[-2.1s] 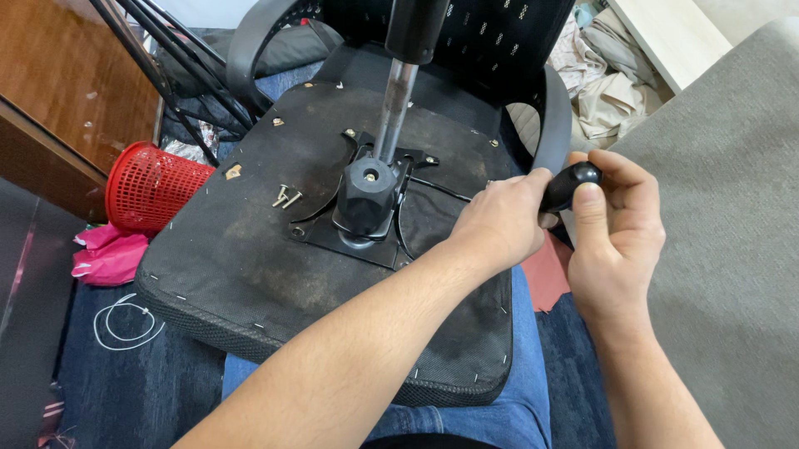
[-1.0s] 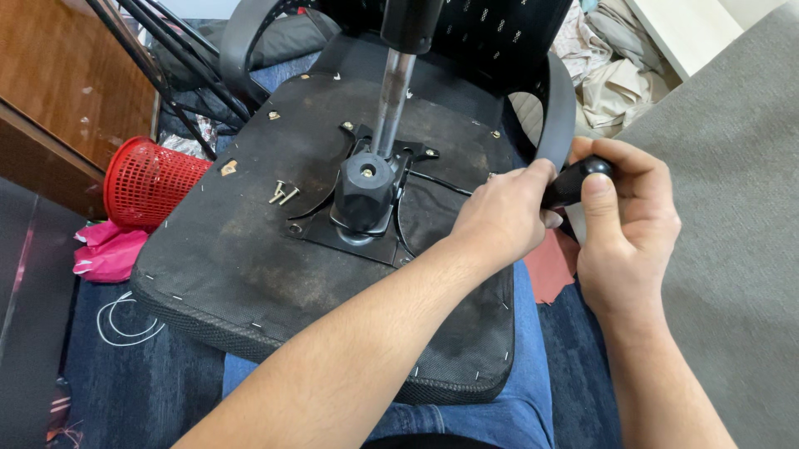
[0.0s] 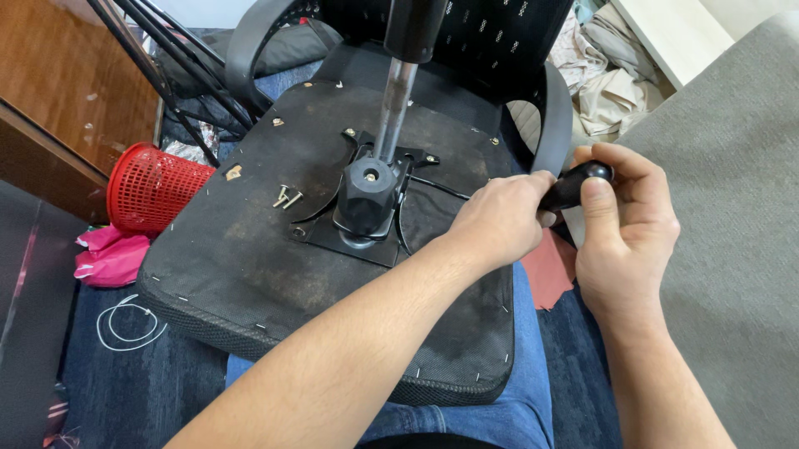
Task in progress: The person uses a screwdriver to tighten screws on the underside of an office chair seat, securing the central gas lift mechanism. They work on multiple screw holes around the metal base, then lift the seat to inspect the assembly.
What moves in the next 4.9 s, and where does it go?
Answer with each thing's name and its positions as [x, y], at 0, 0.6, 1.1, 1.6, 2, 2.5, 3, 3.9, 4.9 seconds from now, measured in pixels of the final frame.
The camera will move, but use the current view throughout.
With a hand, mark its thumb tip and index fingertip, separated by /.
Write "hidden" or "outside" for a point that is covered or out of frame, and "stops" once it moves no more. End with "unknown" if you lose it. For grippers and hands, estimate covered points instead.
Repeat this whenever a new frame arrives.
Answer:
black office chair: [367, 200] [367, 200] [367, 200] [367, 200] [367, 200] [359, 194] [387, 214] [419, 198] [436, 203]
black-handled screwdriver: [564, 191] [562, 191] [555, 201] [540, 196] [522, 199] [506, 188] [530, 197] [566, 281] [571, 287]
left hand: [551, 217]/[548, 193] [553, 218]/[547, 191] [518, 213]/[516, 197] [417, 229]/[425, 223] [186, 195]/[148, 195] [196, 218]/[185, 236] [254, 257]/[254, 279] [401, 188]/[412, 156] [337, 154]/[339, 150]
right hand: [589, 182]/[595, 155] [584, 186]/[594, 158] [581, 180]/[589, 151] [528, 194]/[549, 153] [505, 200]/[525, 160] [491, 188]/[506, 151] [557, 172]/[579, 144] [530, 212]/[544, 205] [527, 217]/[540, 215]

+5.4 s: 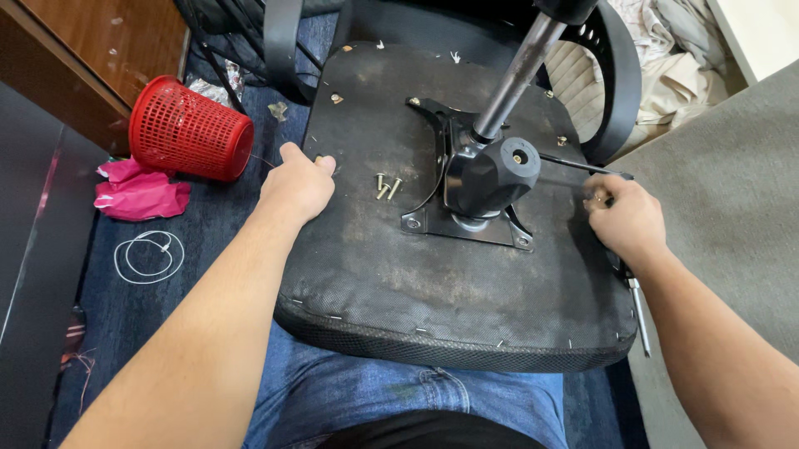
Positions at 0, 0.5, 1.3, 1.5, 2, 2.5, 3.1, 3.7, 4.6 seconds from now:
left hand: [326, 159]/[290, 157] [332, 176]/[296, 171] [329, 174]/[297, 171] [335, 190]/[323, 166] [376, 171]/[377, 140] [406, 185]/[403, 159] [581, 13]/outside outside [598, 5]/outside

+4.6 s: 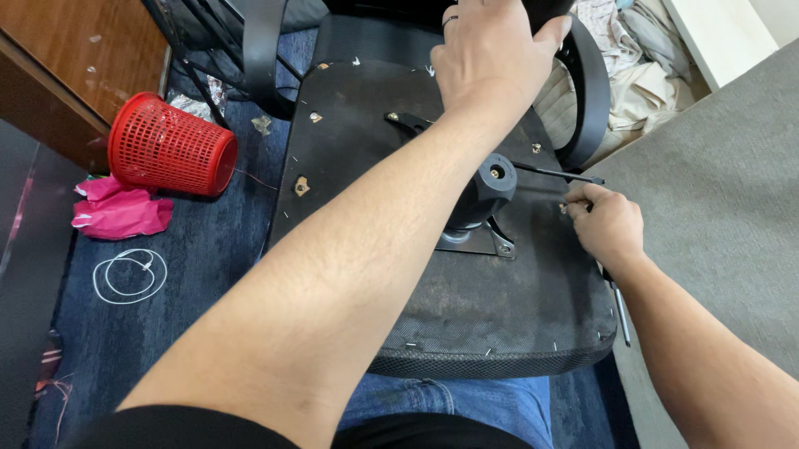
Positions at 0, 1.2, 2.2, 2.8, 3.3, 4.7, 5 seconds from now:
black-handled screwdriver: [611, 277] [613, 278] [609, 275] [616, 281] [618, 274] [560, 308] [502, 307]
small silver screw: [564, 208] [564, 208] hidden hidden [571, 203] [471, 245] [448, 219]
left hand: [563, 27]/outside [561, 29]/[515, 1] [561, 39]/outside [460, 123]/[443, 114] [437, 157]/[421, 160] [430, 181]/[421, 186] [433, 198]/[437, 213]
right hand: [571, 207]/[571, 199] [573, 208]/[574, 198] [566, 204]/[571, 198] [569, 203]/[578, 194] [581, 203]/[574, 197] [474, 253]/[477, 249] [434, 235]/[435, 225]

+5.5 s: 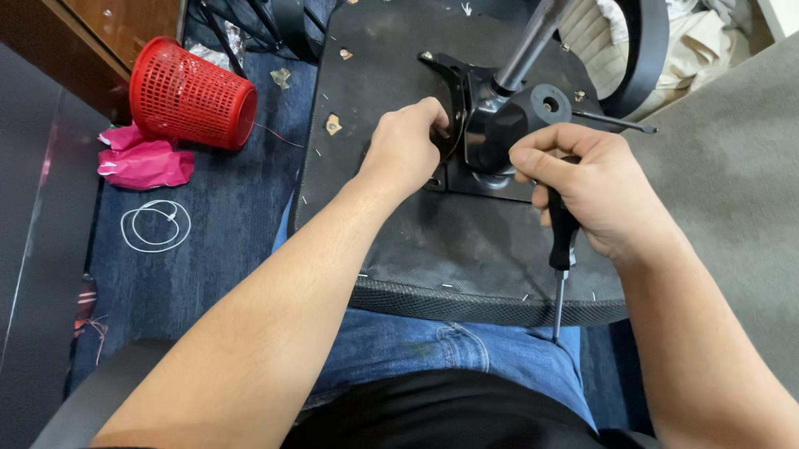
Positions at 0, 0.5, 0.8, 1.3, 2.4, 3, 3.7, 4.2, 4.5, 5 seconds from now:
black office chair: [499, 131] [499, 131] [499, 131] [499, 131] [499, 147] [507, 153] [520, 153] [511, 144] [502, 138] [501, 139]
black-handled screwdriver: [562, 246] [578, 232] [585, 186] [525, 197] [480, 181] [574, 177] [705, 188] [677, 102] [620, 70] [599, 65]
left hand: [420, 139]/[439, 122] [437, 121]/[455, 112] [525, 187]/[510, 174] [471, 209]/[466, 197] [409, 308]/[449, 172] [416, 314]/[425, 165] [453, 229]/[445, 169] [451, 189]/[446, 149] [447, 180]/[444, 149] [449, 183]/[433, 154]
right hand: [518, 152]/[512, 156] [582, 121]/[576, 128] [675, 100]/[666, 117] [580, 164]/[548, 174] [532, 152]/[507, 152] [669, 165]/[643, 169] [764, 220]/[750, 208] [781, 110]/[766, 110] [654, 51]/[696, 45] [621, 48]/[660, 33]

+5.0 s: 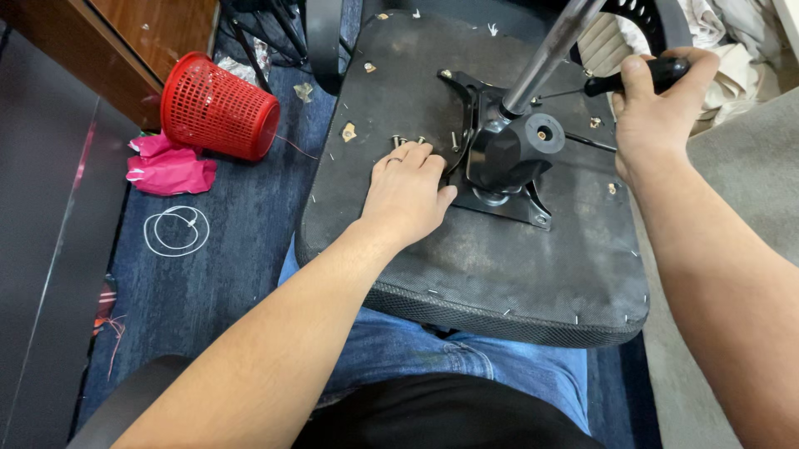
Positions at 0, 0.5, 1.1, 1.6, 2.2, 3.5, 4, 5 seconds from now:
black-handled screwdriver: [604, 85] [594, 83] [581, 70] [574, 72] [574, 78] [575, 65] stops
left hand: [450, 193]/[437, 163] [450, 194]/[437, 164] [504, 125]/[523, 106] [568, 150]/[566, 140] [559, 149]/[561, 148] [563, 146]/[562, 147] [568, 144]/[569, 143] [567, 146]/[568, 143]
right hand: [626, 69]/[666, 56] [615, 69]/[656, 51] [600, 62]/[633, 26] [589, 59]/[617, 36] [591, 65]/[619, 45] [592, 44]/[627, 30] [613, 54]/[612, 27] [603, 43]/[618, 20]

